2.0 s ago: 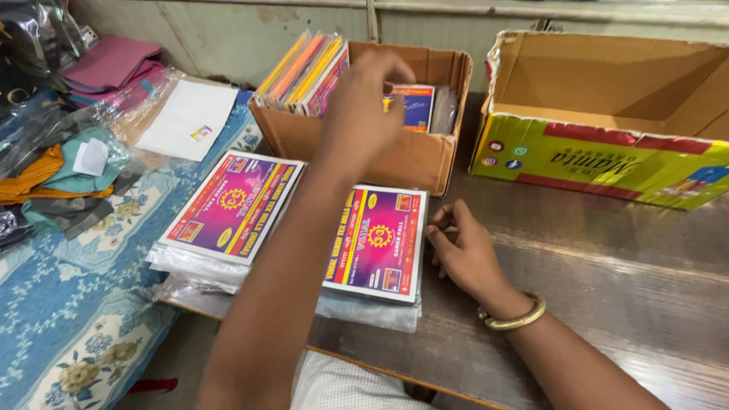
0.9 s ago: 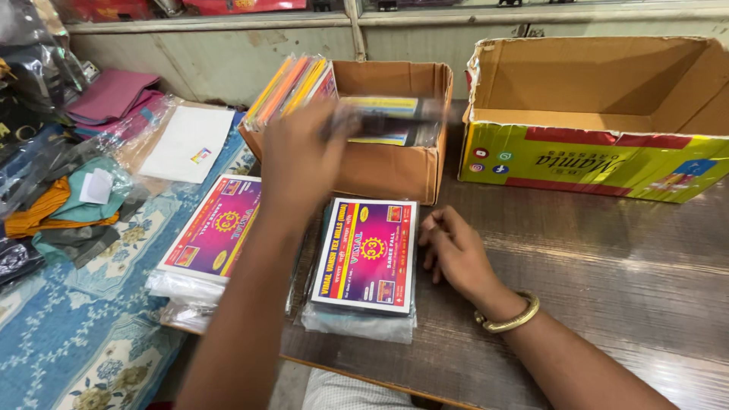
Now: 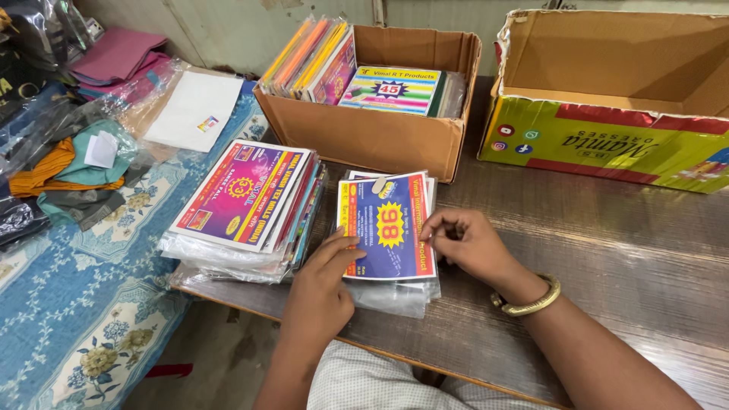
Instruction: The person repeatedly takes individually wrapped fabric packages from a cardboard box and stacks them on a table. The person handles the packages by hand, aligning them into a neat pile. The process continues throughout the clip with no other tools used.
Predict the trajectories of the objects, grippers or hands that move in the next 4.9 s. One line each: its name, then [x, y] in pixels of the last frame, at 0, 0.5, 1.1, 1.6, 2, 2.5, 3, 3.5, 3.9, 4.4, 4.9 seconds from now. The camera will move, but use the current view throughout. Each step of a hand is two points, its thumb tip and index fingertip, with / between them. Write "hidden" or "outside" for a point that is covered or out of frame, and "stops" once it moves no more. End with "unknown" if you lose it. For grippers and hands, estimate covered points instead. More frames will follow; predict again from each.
striped 45 fabric package: [393, 92] [393, 92] [393, 92] [393, 92] [393, 92] [410, 100] [422, 97] [418, 141] [380, 233] stops
left hand: [335, 281]/[360, 252] [335, 278]/[343, 237] [354, 273]/[330, 233] [361, 271]/[341, 225] [392, 57]/[404, 32] [388, 134]/[409, 100] [414, 113]/[400, 95] [367, 183]/[382, 170] [325, 279]/[351, 267] [326, 272]/[353, 241] [323, 289]/[333, 230]
right hand: [435, 242]/[425, 240] [431, 250]/[421, 252] [435, 221]/[434, 216] [431, 216]/[434, 212] [431, 215]/[432, 212] [431, 218]/[431, 215] [432, 216]/[432, 213] [474, 187]/[457, 180] [432, 224]/[424, 207] [433, 215]/[425, 234] [437, 217]/[431, 239]

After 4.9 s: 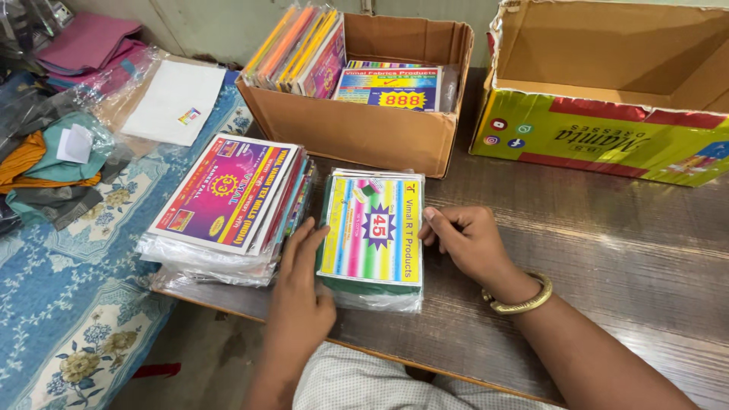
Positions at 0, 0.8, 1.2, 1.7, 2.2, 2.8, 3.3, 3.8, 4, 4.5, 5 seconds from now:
rainbow 888 fabric package: [391, 89] [391, 89] [391, 89] [402, 99] outside [390, 233] [389, 240] [389, 240] [389, 240] [389, 240] hidden
Gold 999 fabric package: hidden hidden hidden hidden [364, 68] [364, 68] [364, 68] [388, 90] [395, 99] [388, 74] [387, 178]
left hand: [314, 288]/[322, 227] [344, 282]/[322, 237] [388, 83]/[394, 66] [389, 133]/[383, 83] outside [348, 260]/[325, 215] [361, 157]/[362, 137] [381, 119]/[371, 110] [378, 118]/[368, 107] [381, 94]/[360, 85] [353, 205]/[345, 165]
right hand: [428, 212]/[422, 235] [440, 211]/[433, 225] [425, 79]/[427, 71] [418, 112]/[424, 90] [456, 19]/[461, 17] [436, 218]/[433, 225] [436, 105]/[447, 100] [403, 119]/[430, 65] [404, 110]/[435, 71] [417, 63]/[421, 44] [439, 213]/[445, 196]

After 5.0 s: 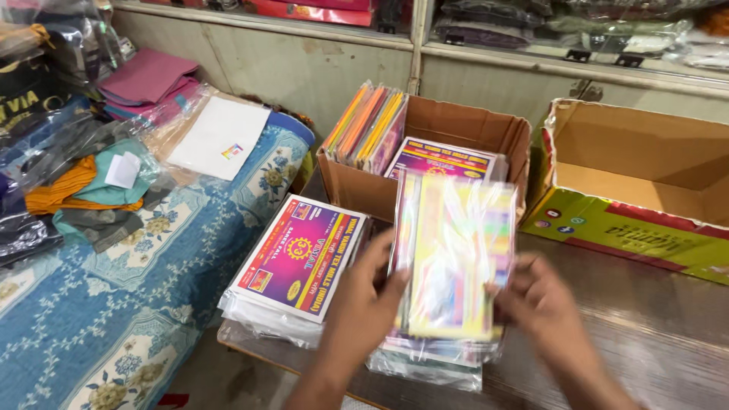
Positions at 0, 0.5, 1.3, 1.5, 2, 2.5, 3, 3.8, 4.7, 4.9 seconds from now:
Gold 999 fabric package: [453, 257] [438, 299] [431, 301] [431, 301] [431, 301] [431, 301] hidden hidden hidden hidden
magenta Vimal 33 fabric package: [444, 163] [444, 163] [438, 165] [443, 167] [448, 163] [468, 114] [455, 285] [432, 319] stops
left hand: [411, 273]/[401, 232] [396, 319]/[386, 268] [422, 165]/[414, 158] [422, 168]/[415, 161] [416, 142]/[422, 133] [424, 167]/[397, 141] [403, 287]/[381, 241] [431, 205]/[428, 192] [431, 171]/[428, 162] [432, 172]/[428, 163]
right hand: [487, 285]/[491, 267] [477, 296]/[487, 303] [441, 176]/[458, 145] [452, 174]/[472, 146] [469, 143]/[472, 133] [521, 129]/[526, 125] [492, 293]/[478, 278] [492, 210]/[505, 208] [457, 157]/[460, 146] [459, 150]/[464, 147]

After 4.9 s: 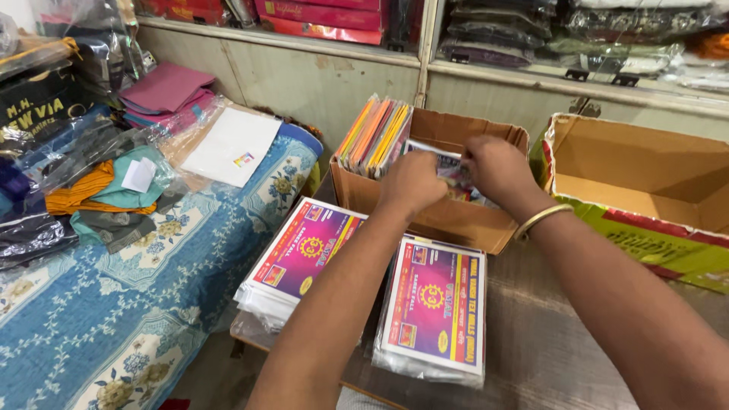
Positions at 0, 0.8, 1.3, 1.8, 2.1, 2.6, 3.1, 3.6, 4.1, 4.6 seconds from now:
green 94 fabric package: [452, 173] [453, 118] [461, 244] [432, 307] [433, 308] [429, 305] [429, 305] [429, 305] hidden hidden
rainbow 888 fabric package: hidden [460, 178] [460, 178] [460, 178] [460, 178] [454, 171] [456, 178] [493, 101] [453, 282] [443, 305]
left hand: [437, 181]/[434, 172] [424, 144]/[417, 132] [413, 244]/[405, 214] [397, 297]/[387, 268] [395, 285]/[393, 240] [436, 179]/[433, 169] [435, 179]/[433, 175] [441, 160]/[432, 133] [403, 298]/[397, 260] [397, 322]/[385, 284]
right hand: [464, 161]/[468, 158] [490, 131]/[500, 119] [520, 235]/[500, 246] [471, 305]/[489, 334] [480, 282]/[500, 298] [445, 190]/[462, 162] [459, 169]/[469, 154] [525, 108]/[534, 104] [483, 295]/[477, 316] [475, 307]/[477, 317]

